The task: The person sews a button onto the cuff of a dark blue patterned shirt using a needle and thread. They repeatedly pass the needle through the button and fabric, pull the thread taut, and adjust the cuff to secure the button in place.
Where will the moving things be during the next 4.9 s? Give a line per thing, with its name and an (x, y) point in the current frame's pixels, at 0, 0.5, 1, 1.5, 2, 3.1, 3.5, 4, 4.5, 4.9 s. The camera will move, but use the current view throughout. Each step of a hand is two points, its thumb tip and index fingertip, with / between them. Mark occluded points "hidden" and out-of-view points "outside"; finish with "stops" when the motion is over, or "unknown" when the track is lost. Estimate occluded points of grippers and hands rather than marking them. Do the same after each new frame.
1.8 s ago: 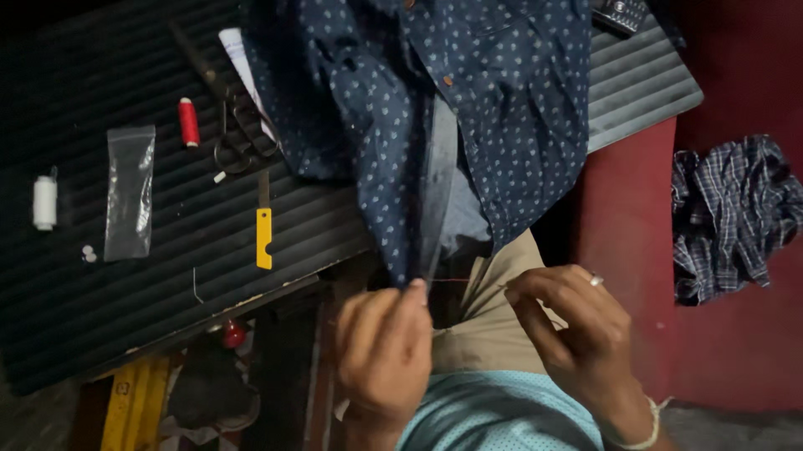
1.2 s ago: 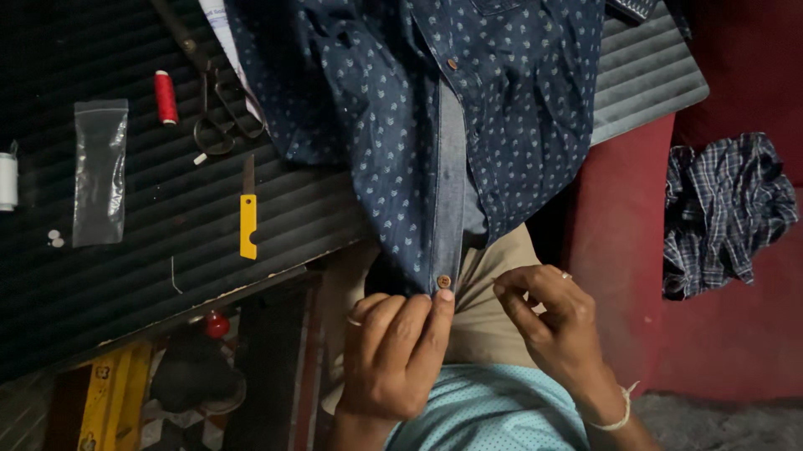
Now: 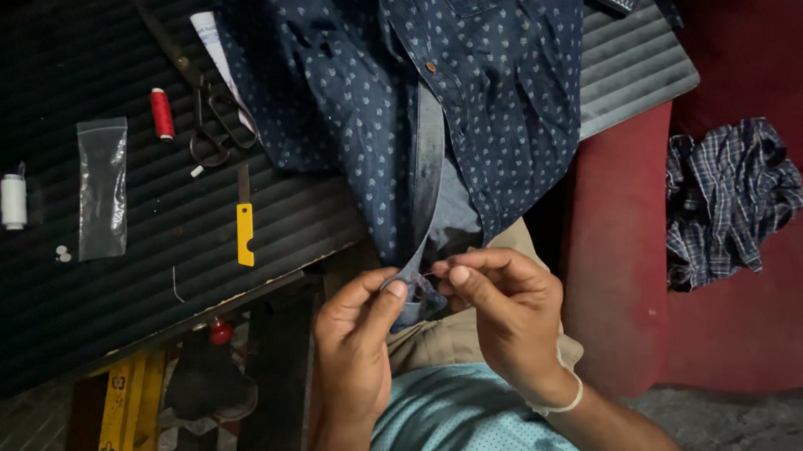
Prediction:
dark blue patterned shirt: (414, 119) (415, 118) (416, 119) (416, 121) (408, 113) (404, 93) (408, 90) (409, 90) (419, 88) (419, 87)
sewing needle with red thread: (430, 274) (426, 274) (427, 275) (416, 271) (419, 278) (416, 277) (414, 276) (418, 272) (420, 271) (424, 279)
left hand: (399, 289)/(407, 274) (400, 289)/(410, 276) (401, 289)/(409, 276) (399, 300)/(393, 287) (405, 308)/(398, 288) (407, 304)/(401, 291) (410, 307)/(409, 297) (417, 315)/(418, 296) (422, 305)/(422, 294) (428, 309)/(424, 298)
right hand: (465, 272)/(460, 261) (459, 273)/(454, 262) (455, 274)/(451, 263) (438, 269)/(429, 267) (427, 274)/(416, 272) (461, 266)/(461, 240) (426, 286)/(421, 264) (432, 266)/(432, 263) (434, 271)/(427, 268) (434, 276)/(435, 274)

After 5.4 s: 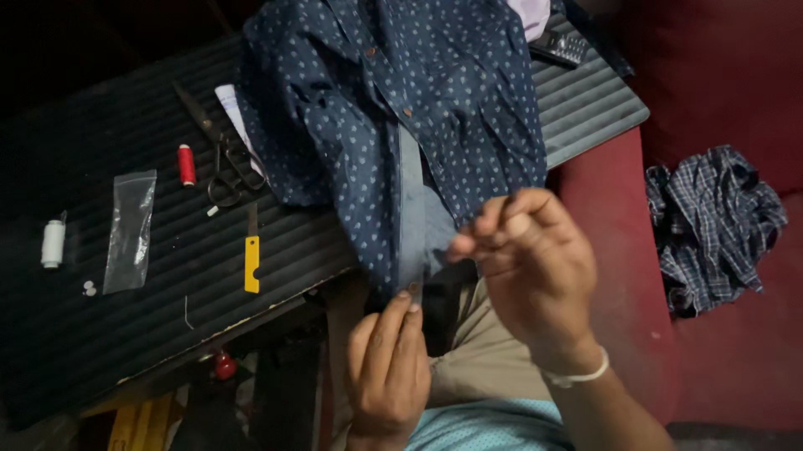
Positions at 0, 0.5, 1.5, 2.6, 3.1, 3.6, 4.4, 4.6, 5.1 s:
sewing needle with red thread: (499, 231) (474, 262) (473, 232) (495, 228) (490, 245) (498, 228) (486, 254) (489, 261) (425, 296)
left hand: (411, 313)/(410, 303) (402, 327)/(405, 318) (362, 287)/(368, 278) (377, 295)/(378, 281) (352, 292)/(364, 295) (375, 295)/(375, 289) (382, 298)/(376, 287) (387, 300)/(382, 286) (383, 304)/(379, 293)
right hand: (517, 218)/(508, 217) (489, 271)/(481, 274) (484, 238)/(475, 236) (506, 238)/(495, 227) (497, 258)/(491, 246) (507, 237)/(500, 229) (497, 269)/(491, 254) (498, 275)/(492, 262) (444, 302)/(439, 294)

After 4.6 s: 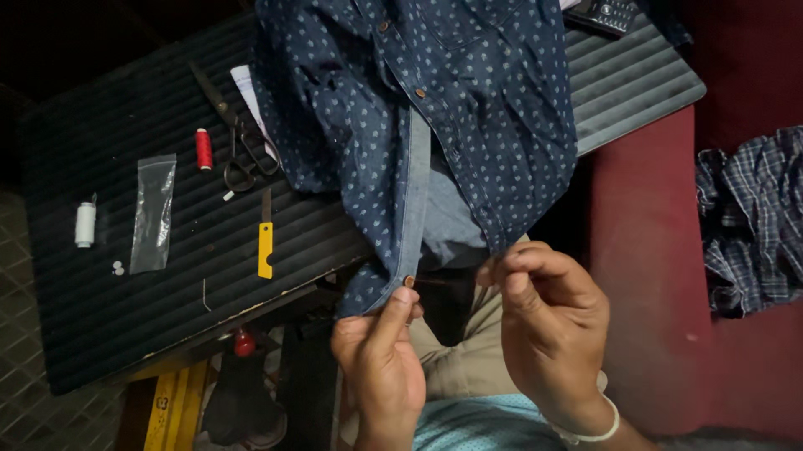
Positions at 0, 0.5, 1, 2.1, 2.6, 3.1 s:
sewing needle with red thread: (507, 266) (440, 293) (426, 287) (422, 286) (418, 284) hidden
left hand: (402, 294)/(398, 279) (399, 296)/(395, 285) (399, 300)/(396, 285) (400, 304)/(397, 290) (407, 308)/(401, 290) (404, 310)/(400, 294)
right hand: (516, 280)/(511, 267) (460, 300)/(455, 292) (440, 299)/(438, 295) (436, 293)/(432, 287) (432, 296)/(424, 278) (424, 303)/(413, 277)

